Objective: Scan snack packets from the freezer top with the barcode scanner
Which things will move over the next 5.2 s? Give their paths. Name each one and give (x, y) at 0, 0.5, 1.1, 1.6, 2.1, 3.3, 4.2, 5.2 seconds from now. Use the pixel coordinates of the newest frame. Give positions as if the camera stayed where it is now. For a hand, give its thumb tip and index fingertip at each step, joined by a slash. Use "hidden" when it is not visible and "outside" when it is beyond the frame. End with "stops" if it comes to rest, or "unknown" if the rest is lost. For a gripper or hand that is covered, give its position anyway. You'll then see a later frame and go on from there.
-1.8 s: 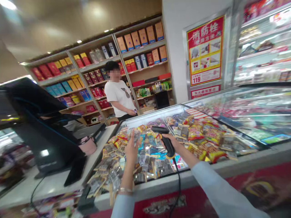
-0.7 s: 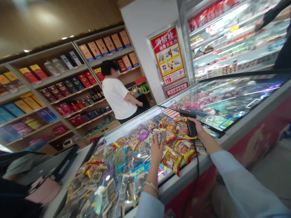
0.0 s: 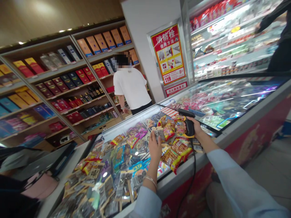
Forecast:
black and yellow barcode scanner: (189, 122) (189, 121) (163, 127) (131, 148) (127, 161) (125, 165) (123, 172) (131, 152)
small clear and tan snack packet: (158, 134) (157, 135) (153, 140) hidden hidden hidden hidden hidden
small clear and tan snack packet: hidden hidden hidden hidden (95, 175) (87, 175) (85, 174) (86, 159)
left hand: (159, 136)/(153, 130) (158, 136)/(153, 131) (125, 148)/(125, 142) (100, 168)/(98, 162) (100, 174)/(90, 172) (85, 173)/(91, 171) (80, 177)/(87, 169) (89, 164)/(88, 156)
right hand: (186, 117)/(185, 121) (186, 117)/(185, 120) (159, 123)/(159, 126) (127, 145)/(129, 148) (122, 157)/(123, 163) (120, 161)/(121, 166) (117, 168)/(119, 173) (126, 148)/(127, 153)

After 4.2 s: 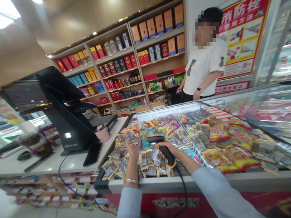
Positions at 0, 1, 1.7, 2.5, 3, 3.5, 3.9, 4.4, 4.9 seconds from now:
black and yellow barcode scanner: (163, 149) (175, 136) (241, 127) (255, 138) (259, 138) (215, 147) (176, 156) (173, 157) (173, 159)
small clear and tan snack packet: (131, 137) (135, 126) (203, 137) (203, 137) (206, 140) stops
small clear and tan snack packet: hidden hidden hidden hidden hidden hidden (145, 158) (146, 152) (141, 147)
left hand: (129, 138)/(132, 135) (138, 131)/(136, 125) (216, 143)/(204, 134) (208, 141)/(199, 132) (202, 139)/(195, 132) (153, 142)/(149, 137) (148, 157)/(140, 153) (149, 156)/(142, 147) (146, 149)/(138, 141)
right hand: (158, 143)/(158, 148) (171, 130)/(171, 134) (240, 121)/(232, 125) (253, 131)/(246, 133) (256, 132)/(250, 135) (211, 140)/(205, 142) (172, 148)/(170, 151) (169, 152)/(167, 153) (169, 152)/(168, 156)

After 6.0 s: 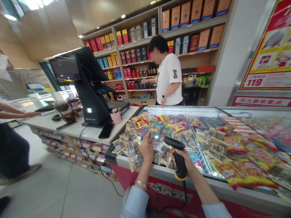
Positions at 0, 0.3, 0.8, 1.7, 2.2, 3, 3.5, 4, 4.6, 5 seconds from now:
black and yellow barcode scanner: (178, 156) (179, 155) (239, 161) outside outside (248, 166) (183, 157) (182, 160) stops
small clear and tan snack packet: (151, 136) (151, 136) (183, 142) (220, 151) (222, 153) (225, 156) stops
small clear and tan snack packet: hidden hidden hidden hidden hidden hidden (156, 148) (158, 148) (151, 138) (152, 138)
left hand: (152, 139)/(150, 131) (153, 139)/(150, 131) (188, 145)/(180, 132) (236, 162)/(231, 149) (233, 162)/(230, 150) (169, 140)/(166, 134) (162, 150)/(158, 148) (165, 152)/(160, 150) (152, 141)/(149, 135) (153, 141)/(149, 134)
right hand: (175, 150)/(172, 152) (176, 148)/(173, 150) (237, 154)/(228, 154) outside/(282, 171) outside/(284, 172) (244, 157)/(237, 157) (180, 149)/(178, 151) (178, 152)/(177, 156) stops

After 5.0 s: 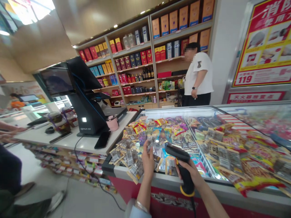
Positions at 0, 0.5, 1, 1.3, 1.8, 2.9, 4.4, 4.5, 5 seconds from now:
black and yellow barcode scanner: (183, 167) (182, 167) (184, 166) (186, 163) (270, 174) outside (181, 148) (179, 147) (179, 150)
small clear and tan snack packet: (150, 144) (150, 142) (150, 142) (151, 141) (201, 144) (217, 140) hidden hidden hidden
small clear and tan snack packet: hidden hidden hidden hidden hidden hidden hidden (147, 156) (150, 148)
left hand: (151, 147)/(147, 140) (151, 147)/(149, 140) (152, 147)/(149, 141) (153, 146)/(147, 139) (205, 150)/(192, 137) (221, 148)/(220, 139) (152, 148)/(147, 141) (156, 157)/(148, 144) (156, 154)/(152, 151)
right hand: (178, 160)/(177, 163) (178, 160)/(177, 163) (179, 159)/(177, 162) (183, 156)/(179, 158) (266, 164)/(253, 163) outside/(287, 170) (176, 143)/(175, 144) (175, 142)/(174, 143) (174, 145)/(173, 146)

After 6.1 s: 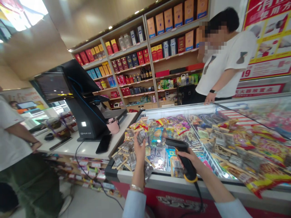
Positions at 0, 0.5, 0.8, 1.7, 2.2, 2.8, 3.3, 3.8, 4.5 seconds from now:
black and yellow barcode scanner: (183, 157) (182, 158) (182, 157) (261, 158) outside outside outside (250, 165) (197, 163)
small clear and tan snack packet: (141, 136) (143, 136) (143, 135) (154, 121) (190, 138) (228, 136) (228, 136) hidden hidden
left hand: (144, 139)/(138, 132) (148, 140)/(136, 131) (148, 140)/(137, 130) (159, 128)/(149, 113) (193, 150)/(183, 127) (235, 149)/(227, 135) (229, 148)/(224, 136) (159, 149)/(157, 142) (153, 170)/(148, 160)
right hand: (177, 152)/(178, 154) (176, 153)/(178, 154) (176, 153)/(177, 155) (252, 150)/(247, 151) outside outside outside (242, 157)/(233, 155) (192, 157)/(187, 157)

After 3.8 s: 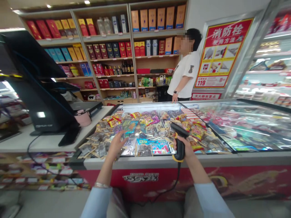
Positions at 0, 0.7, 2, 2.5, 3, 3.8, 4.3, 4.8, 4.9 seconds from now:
black and yellow barcode scanner: (180, 140) (153, 144) (151, 147) (152, 146) (153, 147) (156, 145) (187, 144) (217, 143) (216, 144)
small clear and tan snack packet: (116, 152) (119, 148) (124, 131) (124, 131) (123, 132) (125, 131) (162, 131) (177, 129) (178, 129)
left hand: (127, 137)/(127, 132) (121, 155)/(118, 148) (125, 133)/(121, 126) (125, 134)/(122, 127) (126, 135)/(124, 128) (129, 134)/(127, 126) (169, 135)/(162, 127) (181, 133)/(172, 125) (181, 133)/(173, 125)
right hand: (177, 136)/(174, 136) (150, 139)/(147, 140) (147, 142)/(147, 144) (147, 142)/(148, 144) (148, 143)/(147, 144) (152, 143)/(152, 142) unknown

